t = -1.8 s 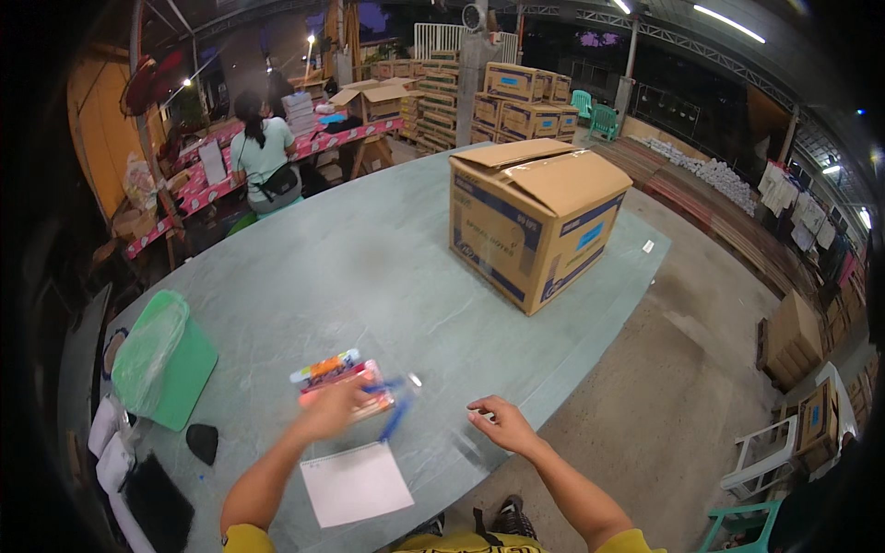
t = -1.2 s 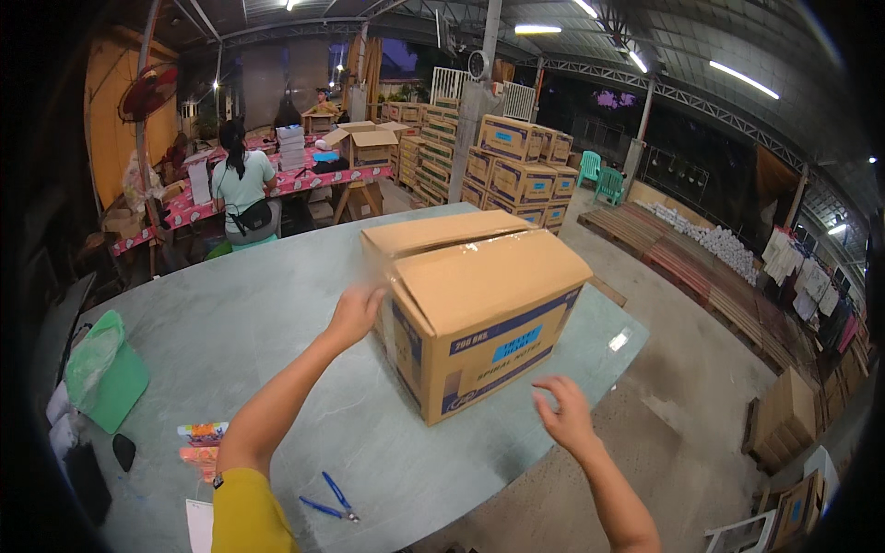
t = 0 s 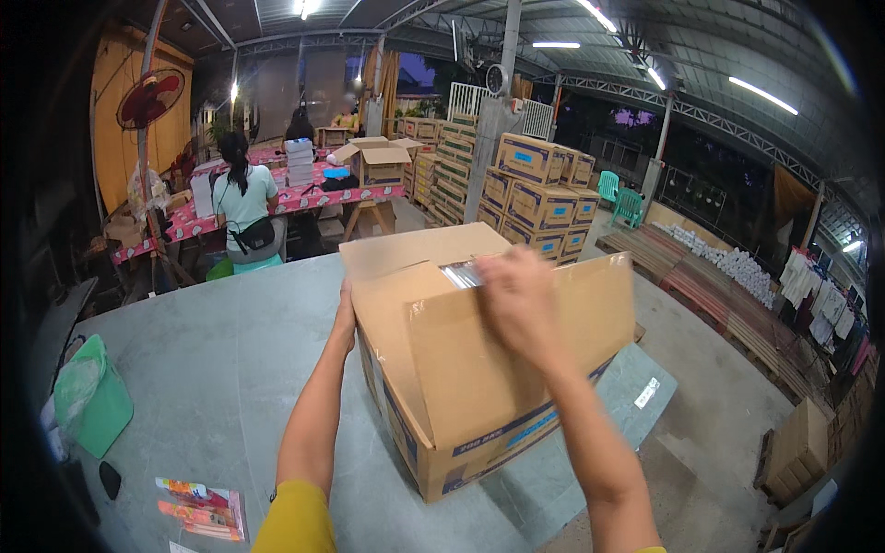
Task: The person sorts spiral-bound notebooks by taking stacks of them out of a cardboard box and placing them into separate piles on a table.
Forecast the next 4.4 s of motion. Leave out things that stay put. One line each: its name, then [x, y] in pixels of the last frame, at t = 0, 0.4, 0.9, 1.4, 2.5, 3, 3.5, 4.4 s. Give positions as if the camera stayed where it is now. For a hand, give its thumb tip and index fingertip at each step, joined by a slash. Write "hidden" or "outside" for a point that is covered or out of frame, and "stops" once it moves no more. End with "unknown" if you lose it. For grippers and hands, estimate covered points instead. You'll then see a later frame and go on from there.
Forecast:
cardboard box: [477, 366] [494, 373] [490, 419] [515, 398] [550, 410] [550, 410] [550, 410] [486, 403]
clear plastic sheets: [463, 275] [463, 275] [463, 275] [463, 275] [486, 355] [534, 306] [350, 353] [179, 375]
left hand: [347, 277]/[358, 280] [344, 301]/[369, 296] [330, 462]/[333, 432] [461, 494]/[437, 478] [540, 408]/[502, 398] [557, 468]/[546, 440] [154, 419]/[162, 392] [188, 329]/[179, 308]
right hand: [481, 267]/[490, 280] [635, 476]/[640, 470] [563, 498]/[555, 461] [616, 415]/[600, 403] [599, 389]/[597, 391] [595, 238]/[586, 229] [111, 305]/[65, 302] [666, 382]/[669, 377]

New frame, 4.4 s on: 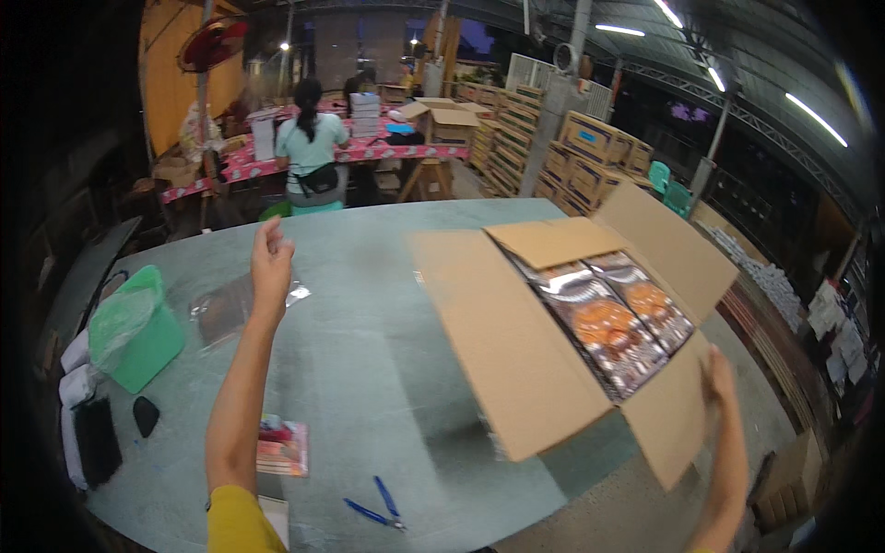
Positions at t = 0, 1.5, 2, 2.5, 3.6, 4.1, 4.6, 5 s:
cardboard box: [581, 339] [413, 435] [413, 435] [413, 435] [662, 331] [651, 314] [625, 277] [600, 281]
bundle of colorful packets: [281, 447] [204, 436] [226, 502] stops
stack of Hagia Sophia notebooks: [606, 332] [606, 332] [606, 332] [606, 332] [606, 332] [606, 332] [577, 347] [588, 357]
left hand: [291, 245]/[281, 224] [201, 457]/[200, 437] [226, 526]/[205, 514] [213, 513]/[201, 516] [597, 434]/[602, 412] [602, 430]/[597, 413] [549, 419]/[548, 405] [520, 426]/[513, 410]

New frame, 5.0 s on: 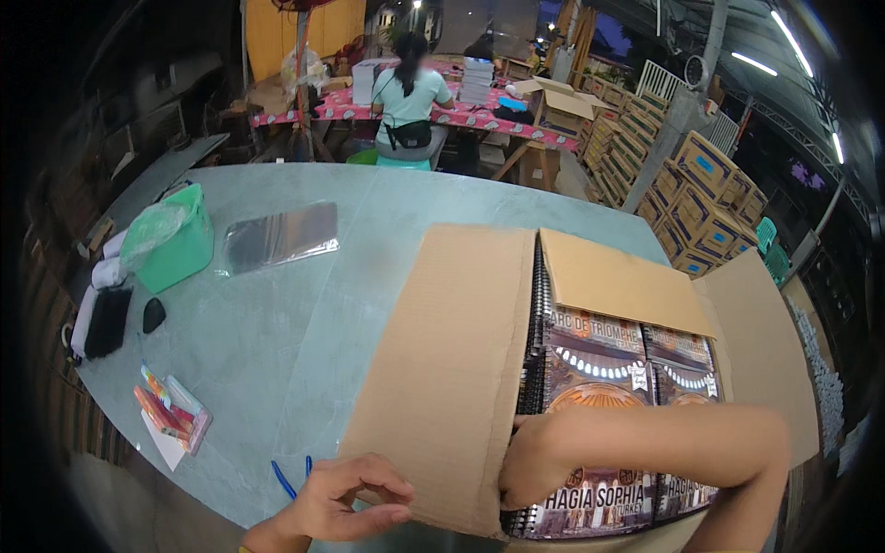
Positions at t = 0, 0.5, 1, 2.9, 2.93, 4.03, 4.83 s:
cardboard box: [602, 401] [597, 407] [588, 405] [610, 417] stops
stack of Hagia Sophia notebooks: [592, 442] [596, 433] [600, 431] [607, 436] [600, 433] [468, 460] [773, 484]
left hand: [402, 513]/[401, 494] [367, 484]/[367, 472] [340, 473]/[337, 462] [602, 437]/[564, 438] [610, 444]/[567, 443] [385, 550]/[405, 421] [595, 422]/[627, 370]
right hand: [514, 502]/[523, 491] [497, 487]/[490, 468] [537, 487]/[538, 463] [774, 427]/[758, 410] [775, 436]/[763, 422] [680, 404]/[548, 421] [741, 500]/[737, 489]

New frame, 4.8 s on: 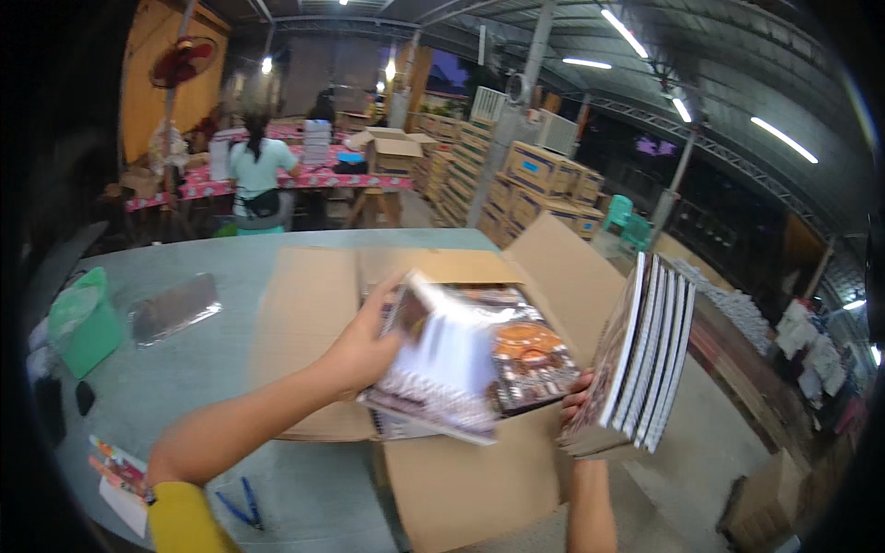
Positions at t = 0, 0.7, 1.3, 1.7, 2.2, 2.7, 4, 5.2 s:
stack of Hagia Sophia notebooks: [633, 359] [673, 423] [237, 426] [191, 446] [223, 396] [221, 388] stops
stack of Hagia Sophia notebooks: [530, 353] [530, 353] [530, 353] [530, 353] [530, 353] [530, 353] [532, 340] [121, 396]
Hagia Sophia notebook: hidden hidden hidden hidden hidden hidden [510, 388] [512, 365]
Svartifoss waterfall notebook: [436, 359] [434, 382] stops
left hand: [398, 332]/[406, 297] [406, 387]/[414, 376] [183, 422]/[223, 418] [156, 455]/[163, 440] [211, 398]/[214, 402] [214, 378]/[195, 358] [534, 301]/[521, 318] [119, 425]/[138, 395]
right hand: [604, 381]/[585, 370] [640, 418]/[620, 404] [346, 431]/[311, 413] [265, 448]/[244, 444] [254, 399]/[254, 407] [250, 431]/[262, 426] [552, 513]/[549, 515] [528, 373]/[549, 355]

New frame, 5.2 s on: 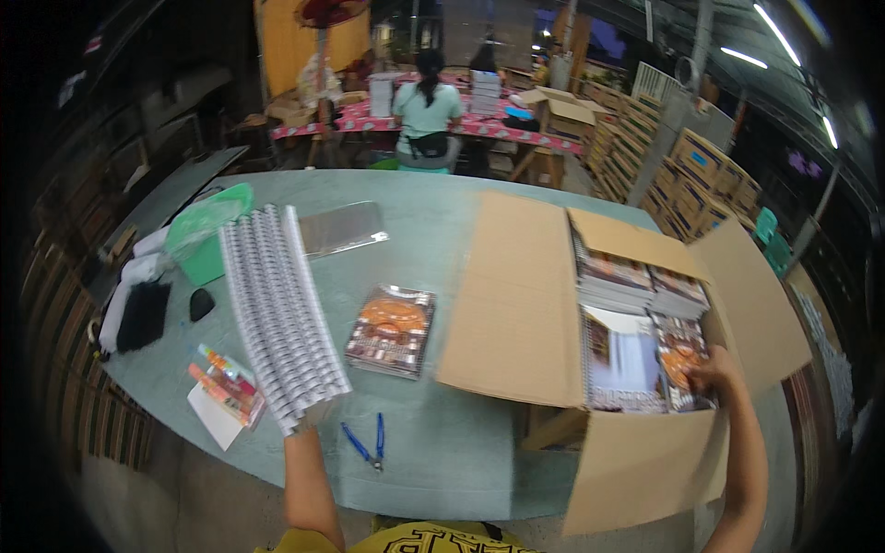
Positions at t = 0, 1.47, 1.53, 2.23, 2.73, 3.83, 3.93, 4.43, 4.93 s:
stack of Hagia Sophia notebooks: [281, 318] [326, 394] [327, 397] [300, 396] [292, 366] [345, 340] [379, 328] [454, 394] [405, 310]
Hagia Sophia notebook: [682, 362] [368, 392] [373, 389] [401, 345] [349, 291] [349, 291] [349, 291] [349, 291] hidden
left hand: [265, 349]/[302, 318] [269, 392]/[297, 373] [280, 395]/[309, 375] [266, 399]/[289, 382] [269, 395]/[275, 367] [312, 323]/[313, 328] [326, 296]/[340, 309] [364, 347]/[356, 342] [383, 291]/[379, 287]
right hand: [689, 374]/[708, 363] [384, 397]/[389, 375] [383, 393]/[388, 372] [444, 366]/[448, 346] [335, 364]/[353, 332] [365, 331]/[382, 327] [405, 320]/[400, 319] [484, 401]/[460, 381] [432, 297]/[427, 303]

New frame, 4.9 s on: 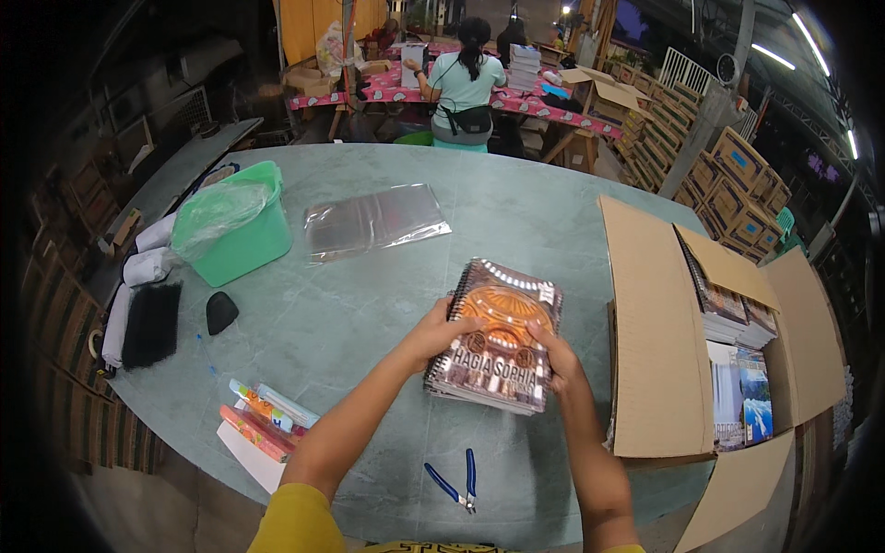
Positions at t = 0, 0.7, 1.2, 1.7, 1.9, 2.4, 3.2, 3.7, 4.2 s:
cardboard box: [712, 359] [712, 359] [712, 359] [712, 377] [694, 371] [698, 364] [697, 359] [693, 358] [673, 358]
stack of Svartifoss waterfall notebooks: [725, 398] [725, 398] [725, 398] [725, 398] [725, 398] [714, 400] [721, 380] [728, 377] [736, 383]
left hand: [481, 318]/[462, 304] [439, 314]/[461, 323] [449, 269]/[440, 240] [707, 484]/[743, 454] [696, 477]/[720, 448] [702, 478]/[722, 451] [712, 477]/[726, 455] [734, 466]/[733, 444] [726, 386]/[689, 402]
right hand: [535, 322]/[519, 324] [531, 336]/[505, 338] [527, 548]/[515, 514] [733, 479]/[763, 440] [749, 458]/[758, 447] [688, 430]/[683, 421] [711, 427]/[707, 413] [734, 419]/[725, 405] [743, 403]/[730, 399]

